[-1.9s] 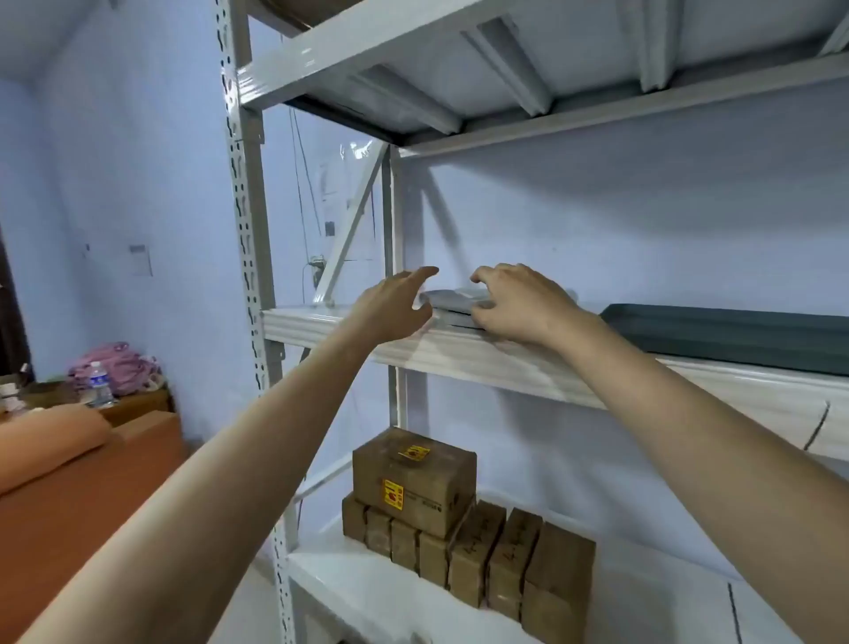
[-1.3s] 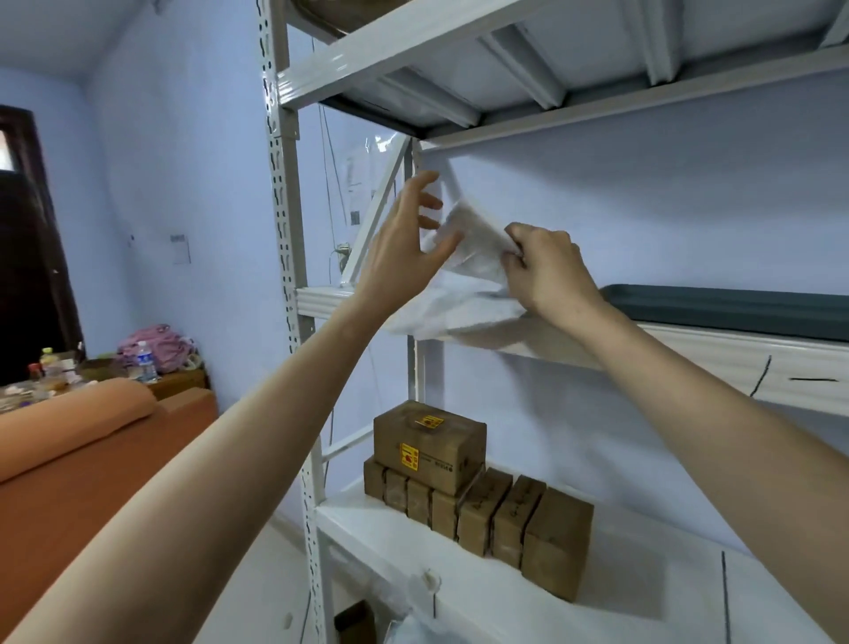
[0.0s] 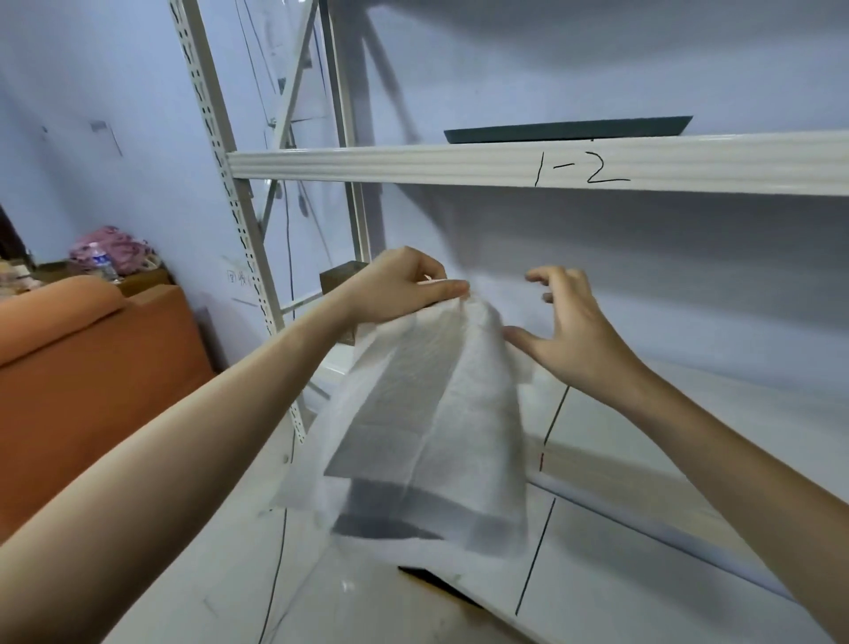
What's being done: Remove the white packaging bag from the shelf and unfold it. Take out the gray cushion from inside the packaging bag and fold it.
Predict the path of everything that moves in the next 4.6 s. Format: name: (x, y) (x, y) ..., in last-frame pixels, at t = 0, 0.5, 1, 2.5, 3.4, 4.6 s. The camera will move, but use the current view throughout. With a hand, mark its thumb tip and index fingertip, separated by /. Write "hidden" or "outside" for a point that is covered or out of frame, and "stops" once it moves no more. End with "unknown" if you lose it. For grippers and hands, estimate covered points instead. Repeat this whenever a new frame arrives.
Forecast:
gray pad with white backing: (424, 425) (454, 431) (436, 448) (477, 385) (482, 372) (470, 426)
left hand: (466, 281)/(434, 306) (481, 285)/(454, 291) (420, 361)/(420, 329) (461, 183)/(447, 199) (457, 237)/(443, 238) (477, 326)/(468, 338)
right hand: (495, 321)/(523, 272) (496, 345)/(473, 285) (566, 279)/(548, 285) (462, 258)/(464, 244) (492, 308)/(496, 293) (502, 339)/(515, 346)

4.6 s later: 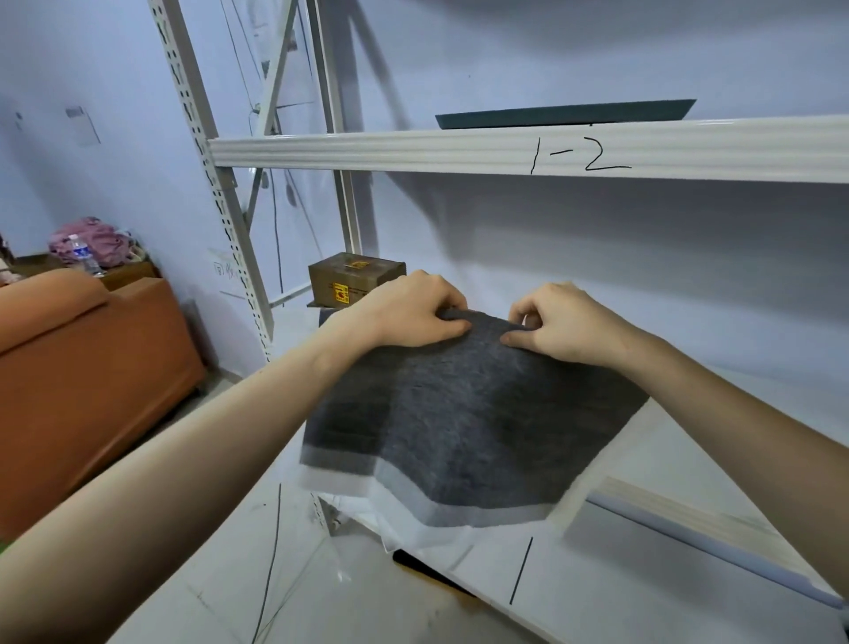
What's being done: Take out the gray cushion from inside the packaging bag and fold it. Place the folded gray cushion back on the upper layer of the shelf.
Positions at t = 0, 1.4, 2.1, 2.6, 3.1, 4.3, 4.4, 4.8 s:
gray pad with white backing: (464, 425) (494, 394) (541, 171) outside outside (571, 128) (561, 105) (561, 105)
left hand: (471, 321)/(462, 334) (524, 305)/(512, 312) (431, 79)/(441, 70) outside outside (483, 91)/(491, 115) (472, 75)/(487, 83) (392, 109)/(403, 83)
right hand: (497, 335)/(510, 342) (516, 294)/(501, 269) (645, 28)/(656, 27) outside outside (610, 91)/(615, 113) (610, 71)/(609, 70) (448, 112)/(441, 87)

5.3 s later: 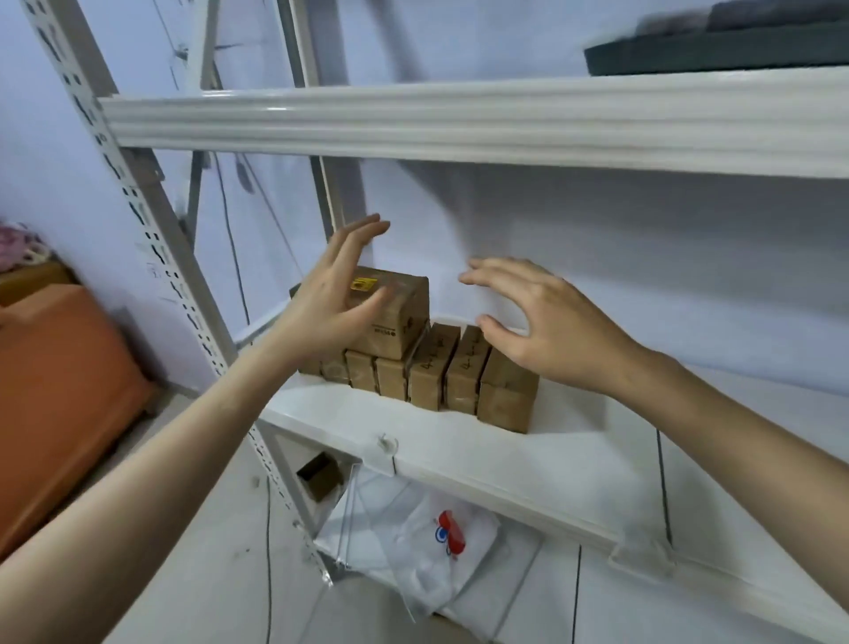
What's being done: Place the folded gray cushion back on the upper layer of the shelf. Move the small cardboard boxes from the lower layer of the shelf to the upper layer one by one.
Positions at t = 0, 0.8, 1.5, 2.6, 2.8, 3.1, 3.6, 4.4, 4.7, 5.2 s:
plain cardboard box: (508, 392) (514, 373) (577, 350) outside outside outside outside outside outside outside
left hand: (398, 278)/(389, 221) (513, 380)/(500, 343) (572, 358)/(573, 326) (760, 462)/(825, 292) outside outside outside outside outside outside
right hand: (476, 309)/(455, 266) (523, 397)/(530, 351) (561, 360)/(604, 301) unknown

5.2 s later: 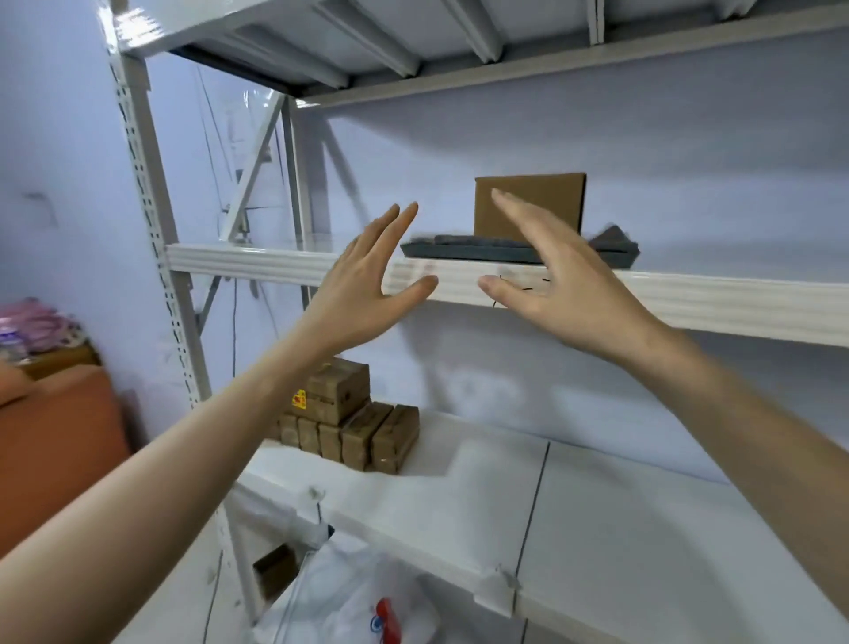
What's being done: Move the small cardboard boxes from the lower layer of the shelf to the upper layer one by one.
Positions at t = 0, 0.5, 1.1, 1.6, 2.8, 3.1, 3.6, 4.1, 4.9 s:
cardboard box with yellow stickers: (332, 390) (332, 390) (332, 390) (284, 354) (493, 387) (605, 456) (659, 498) (733, 509) outside
left hand: (431, 275)/(412, 199) (350, 393)/(333, 338) (307, 402)/(291, 369) (283, 377)/(263, 357) (468, 368)/(456, 376) (540, 415)/(521, 412) (630, 493)/(591, 498) (737, 526)/(700, 487) outside
right hand: (477, 277)/(489, 188) (403, 412)/(405, 342) (344, 418)/(362, 379) (316, 393)/(345, 363) (546, 415)/(565, 394) (653, 440)/(682, 464) (715, 483)/(732, 487) (729, 505)/(733, 476) outside

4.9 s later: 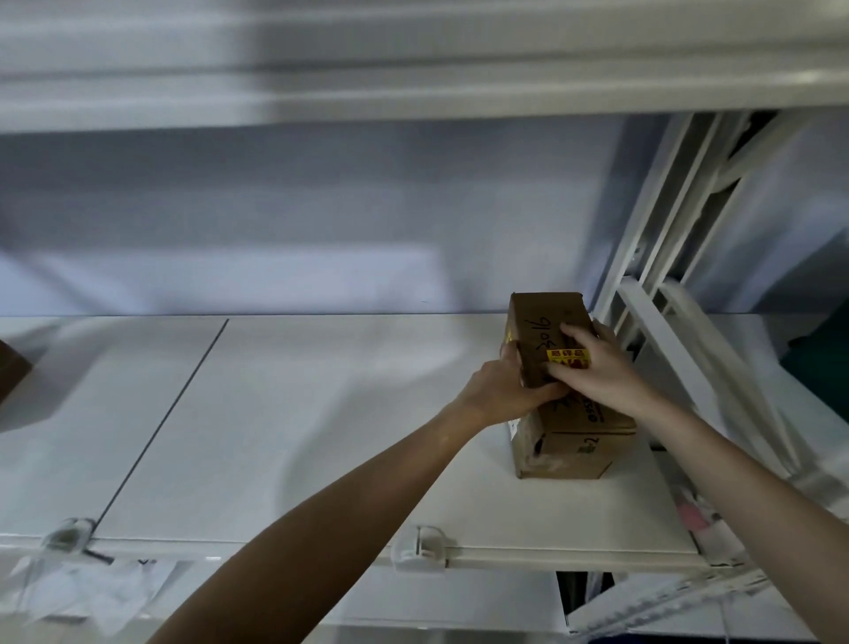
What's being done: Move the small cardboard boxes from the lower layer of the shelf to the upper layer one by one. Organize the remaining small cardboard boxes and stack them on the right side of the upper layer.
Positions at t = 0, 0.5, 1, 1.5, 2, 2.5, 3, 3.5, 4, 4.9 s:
pair of small numbered cardboard boxes: (11, 369) (11, 369) (11, 369) (11, 369) (11, 369) outside outside (22, 407) (100, 382) (339, 352)
left hand: (568, 382)/(529, 343) (523, 351)/(483, 295) (224, 322)/(171, 254) outside outside outside outside outside (15, 408)/(8, 369) (303, 350)/(296, 316)
right hand: (543, 362)/(560, 320) (505, 330)/(524, 281) (281, 303)/(305, 235) outside outside outside outside outside (19, 411)/(57, 362) (311, 347)/(341, 303)

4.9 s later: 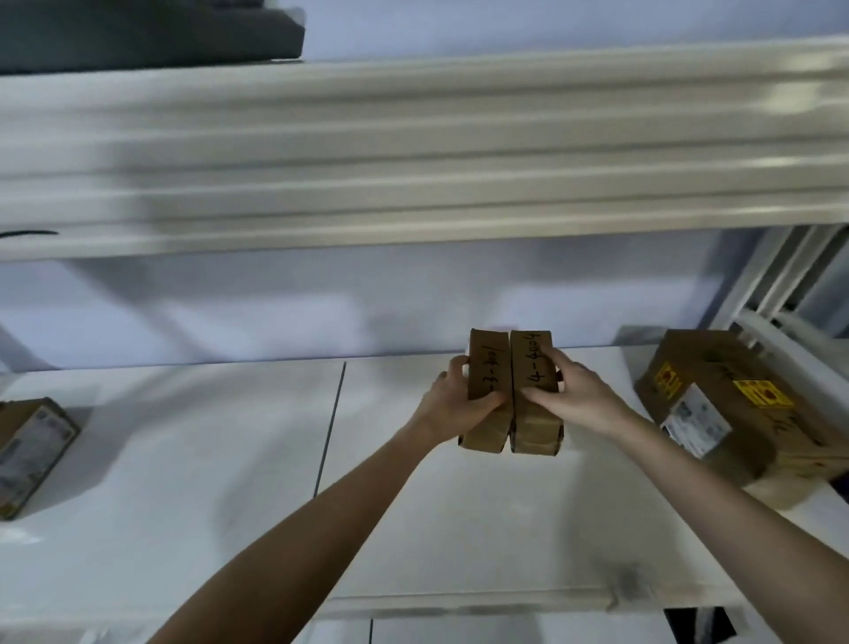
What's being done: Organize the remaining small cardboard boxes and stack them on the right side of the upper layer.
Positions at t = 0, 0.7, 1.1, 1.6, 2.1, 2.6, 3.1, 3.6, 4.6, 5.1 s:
pair of small numbered cardboard boxes: (512, 390) (621, 431) (624, 432) (628, 425) stops
pair of small cardboard boxes with white label: (29, 451) (29, 451) (29, 451) (29, 451) (29, 451) (29, 451) (29, 451) (25, 454) (112, 449) (263, 429)
left hand: (504, 389)/(471, 356) (650, 436)/(596, 404) (652, 450)/(618, 417) (601, 417)/(535, 374) (350, 459)/(276, 410) outside outside outside outside (158, 486)/(149, 428)
right hand: (515, 387)/(524, 343) (667, 441)/(658, 404) (675, 454)/(661, 430) (625, 415)/(617, 358) (392, 456)/(399, 372) (60, 533)/(110, 422) outside outside outside/(40, 418) (169, 485)/(216, 404)

